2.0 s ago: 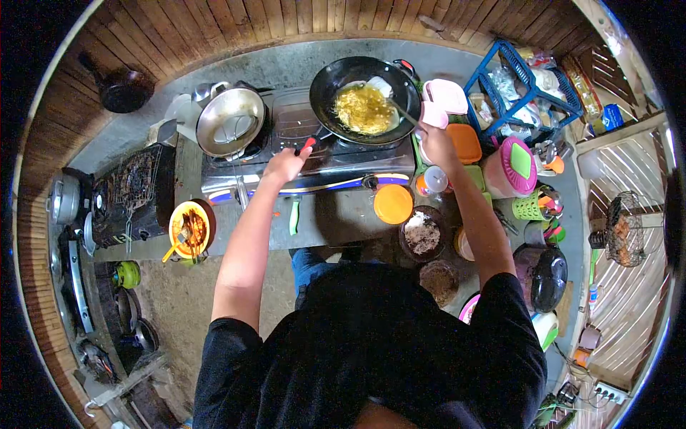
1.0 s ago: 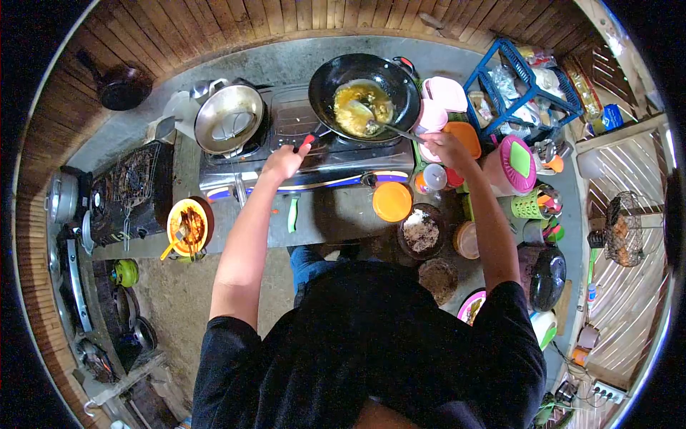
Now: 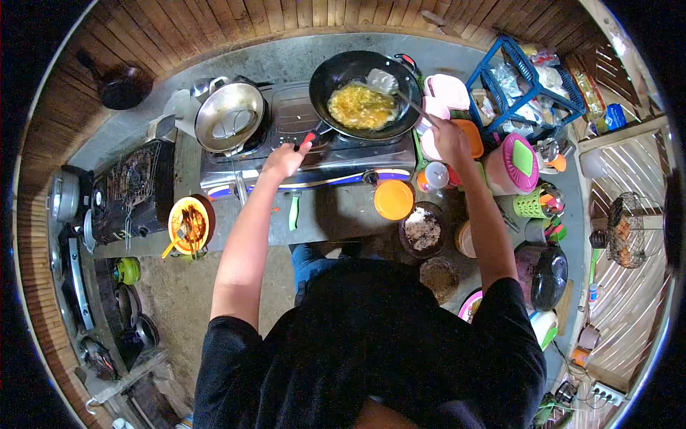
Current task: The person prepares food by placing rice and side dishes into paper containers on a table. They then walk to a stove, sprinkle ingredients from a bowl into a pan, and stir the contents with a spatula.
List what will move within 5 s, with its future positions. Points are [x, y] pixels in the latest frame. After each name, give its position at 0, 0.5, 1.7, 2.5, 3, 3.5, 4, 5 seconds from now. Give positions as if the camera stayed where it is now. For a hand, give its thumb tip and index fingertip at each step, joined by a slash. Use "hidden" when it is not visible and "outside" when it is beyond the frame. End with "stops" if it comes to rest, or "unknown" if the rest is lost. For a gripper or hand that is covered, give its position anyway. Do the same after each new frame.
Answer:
metal spatula: [403, 95] [382, 124] [408, 105] [394, 106] [410, 92] [384, 105] [401, 120] [384, 123]
right hand: [434, 125]/[432, 113] [427, 134]/[423, 132] [438, 129]/[437, 120] [415, 124]/[414, 115] [435, 124]/[436, 114] [421, 130]/[418, 122] [430, 136]/[426, 128] [428, 141]/[424, 136]

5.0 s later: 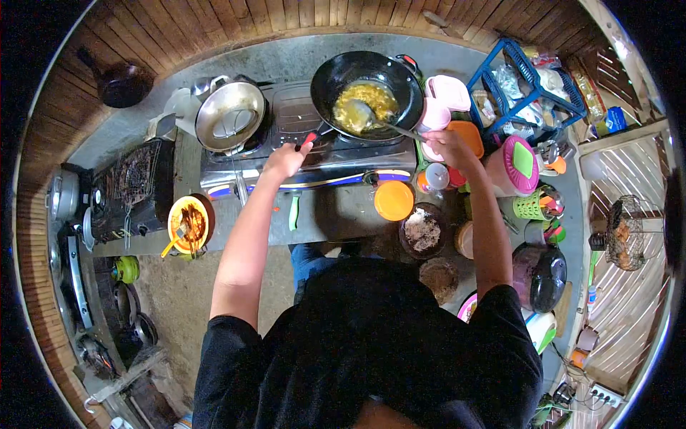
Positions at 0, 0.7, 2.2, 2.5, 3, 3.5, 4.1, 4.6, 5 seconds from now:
metal spatula: [386, 124] [379, 117] [380, 109] [413, 98] [383, 114] [387, 104] [412, 109] [390, 102] [398, 109]
right hand: [429, 142]/[425, 137] [414, 137]/[410, 128] [416, 130]/[412, 122] [440, 129]/[438, 117] [420, 137]/[415, 128] [415, 124]/[412, 114] [442, 135]/[440, 126] [425, 131]/[423, 121] [422, 128]/[420, 119]

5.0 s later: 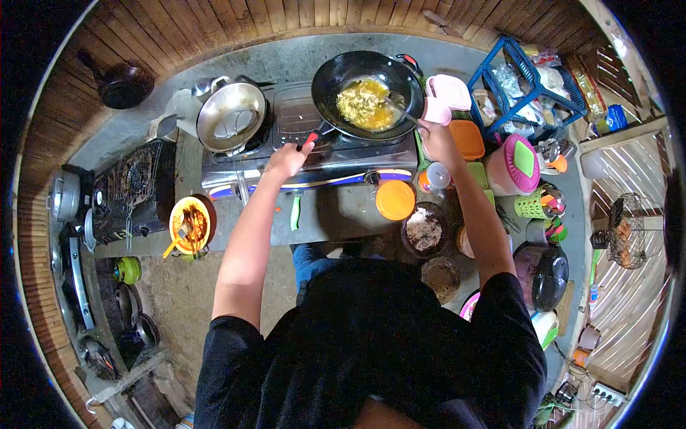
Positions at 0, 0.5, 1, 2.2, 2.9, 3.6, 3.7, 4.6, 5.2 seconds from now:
metal spatula: [399, 108] [413, 91] [385, 116] [399, 103] [405, 104] [417, 100] [411, 112] [386, 113] [401, 109]
right hand: [423, 128]/[420, 118] [439, 122]/[438, 113] [425, 136]/[420, 128] [428, 126]/[427, 118] [433, 131]/[431, 117] [444, 124]/[444, 118] [444, 130]/[443, 124] [417, 129]/[415, 121] [433, 131]/[431, 122]

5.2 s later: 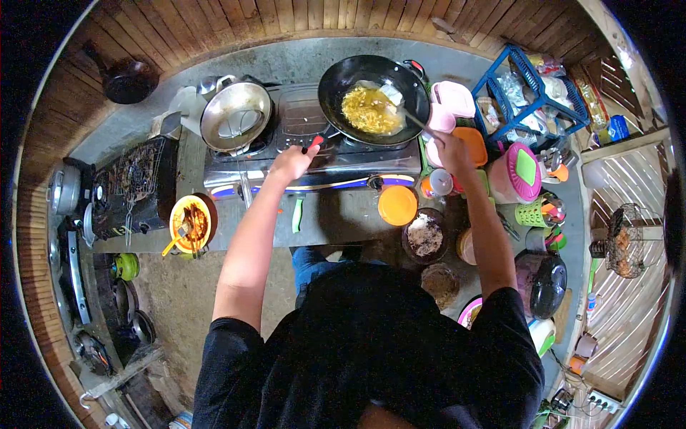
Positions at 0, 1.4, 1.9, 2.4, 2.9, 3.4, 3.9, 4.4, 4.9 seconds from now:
metal spatula: [407, 115] [414, 100] [387, 105] [401, 130] [420, 108] [392, 115] [400, 125] [416, 103] [397, 104]
right hand: [438, 138]/[436, 129] [434, 129]/[435, 121] [420, 135]/[419, 128] [433, 148]/[431, 143] [448, 138]/[446, 128] [430, 142]/[427, 134] [426, 139]/[424, 135] [439, 133]/[440, 125] [430, 135]/[429, 129]

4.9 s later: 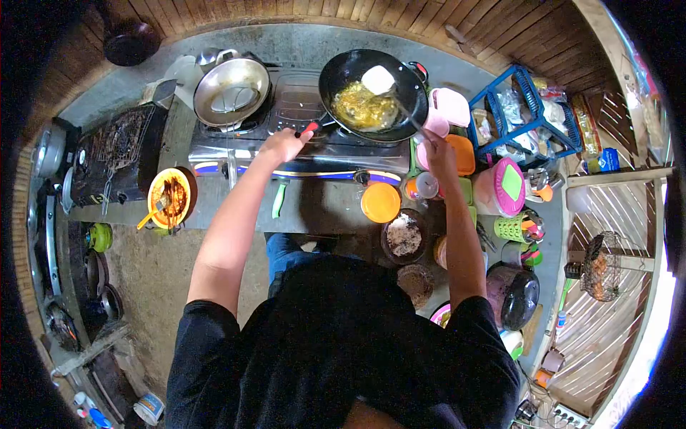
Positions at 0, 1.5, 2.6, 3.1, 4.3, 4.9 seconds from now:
metal spatula: [398, 103] [401, 98] [404, 125] [421, 108] [387, 112] [400, 124]
right hand: [426, 137]/[426, 132] [428, 132]/[428, 123] [433, 149]/[432, 143] [442, 142]/[442, 131] [419, 139]/[418, 132] [427, 146]/[425, 138]

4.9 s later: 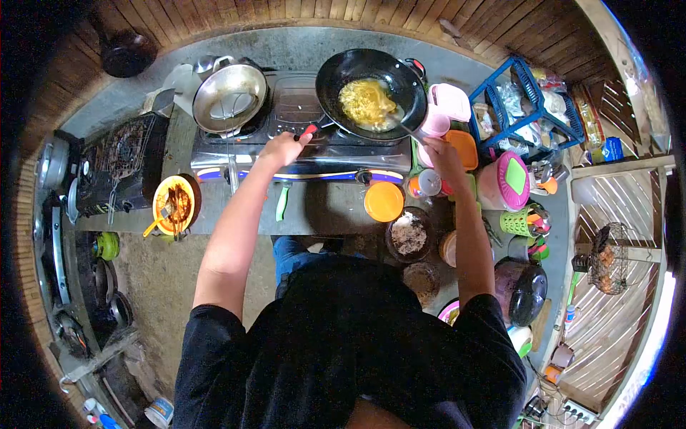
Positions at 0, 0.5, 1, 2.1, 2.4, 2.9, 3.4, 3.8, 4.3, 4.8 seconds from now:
metal spatula: [399, 122] [414, 93] [388, 100] [418, 111] [386, 123] [408, 104] [405, 99] [398, 127] [414, 97] [388, 103]
right hand: [426, 143]/[425, 135] [434, 127]/[436, 118] [422, 129]/[420, 123] [443, 138]/[442, 130] [425, 147]/[422, 143] [430, 132]/[430, 124] [431, 129]/[430, 121] [430, 146]/[428, 142] [434, 126]/[435, 121] [422, 129]/[421, 120]

